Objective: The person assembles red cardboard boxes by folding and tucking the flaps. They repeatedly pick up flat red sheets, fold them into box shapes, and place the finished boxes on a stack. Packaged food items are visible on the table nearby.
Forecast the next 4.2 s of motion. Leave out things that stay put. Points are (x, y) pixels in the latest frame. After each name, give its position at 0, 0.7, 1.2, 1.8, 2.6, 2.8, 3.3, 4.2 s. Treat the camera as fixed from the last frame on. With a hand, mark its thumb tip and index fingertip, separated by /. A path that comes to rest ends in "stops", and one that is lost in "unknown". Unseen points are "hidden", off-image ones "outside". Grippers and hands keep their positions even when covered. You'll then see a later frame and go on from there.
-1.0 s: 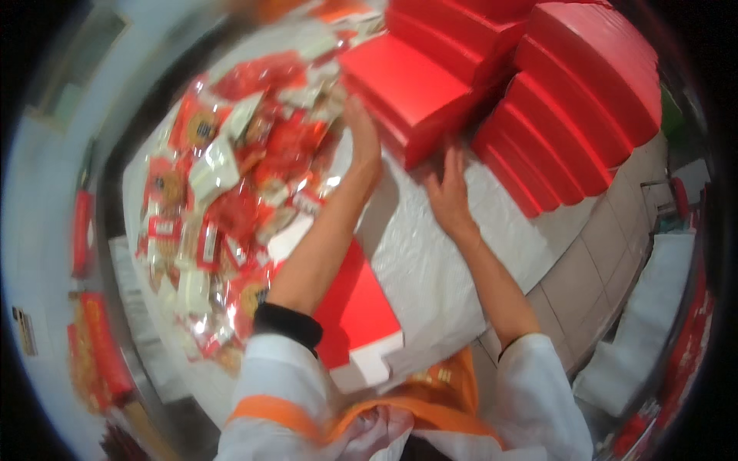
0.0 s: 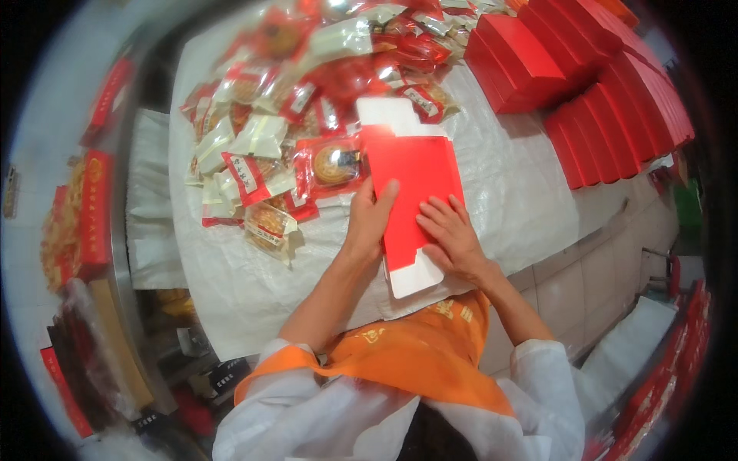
red cardboard box: (415, 198) (489, 237) (436, 239) (428, 311) (429, 324) (430, 322) (426, 322) (403, 326)
left hand: (389, 180)/(394, 177) (445, 235)/(445, 246) (428, 253)/(426, 246) (408, 317)/(399, 270) (426, 301)/(422, 281) (422, 288)/(424, 271) (408, 288)/(418, 272) (395, 306)/(382, 290)
right hand: (428, 245)/(422, 215) (508, 277)/(487, 259) (432, 325)/(419, 317) (461, 282)/(462, 271) (457, 298)/(459, 283) (463, 290)/(463, 277) (471, 281)/(456, 278) (437, 294)/(427, 294)

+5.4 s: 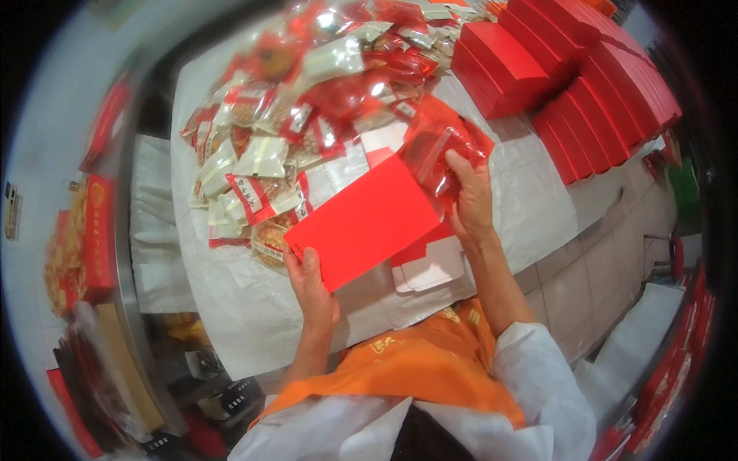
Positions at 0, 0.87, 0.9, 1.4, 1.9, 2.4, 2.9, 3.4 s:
red cardboard box: (362, 222) (427, 280) (422, 285) (423, 321) (421, 314) (418, 314) (420, 315) (487, 58)
left hand: (304, 249)/(295, 230) (390, 303)/(367, 258) (397, 308)/(376, 259) (411, 308)/(414, 279) (412, 300)/(399, 278) (402, 285)/(405, 277) (405, 299)/(406, 285) (334, 241)/(340, 229)
right hand: (451, 154)/(456, 126) (465, 253)/(462, 226) (462, 262)/(456, 238) (444, 304)/(445, 282) (443, 292)/(456, 270) (445, 276)/(435, 277) (444, 297)/(440, 284) (549, 88)/(530, 80)

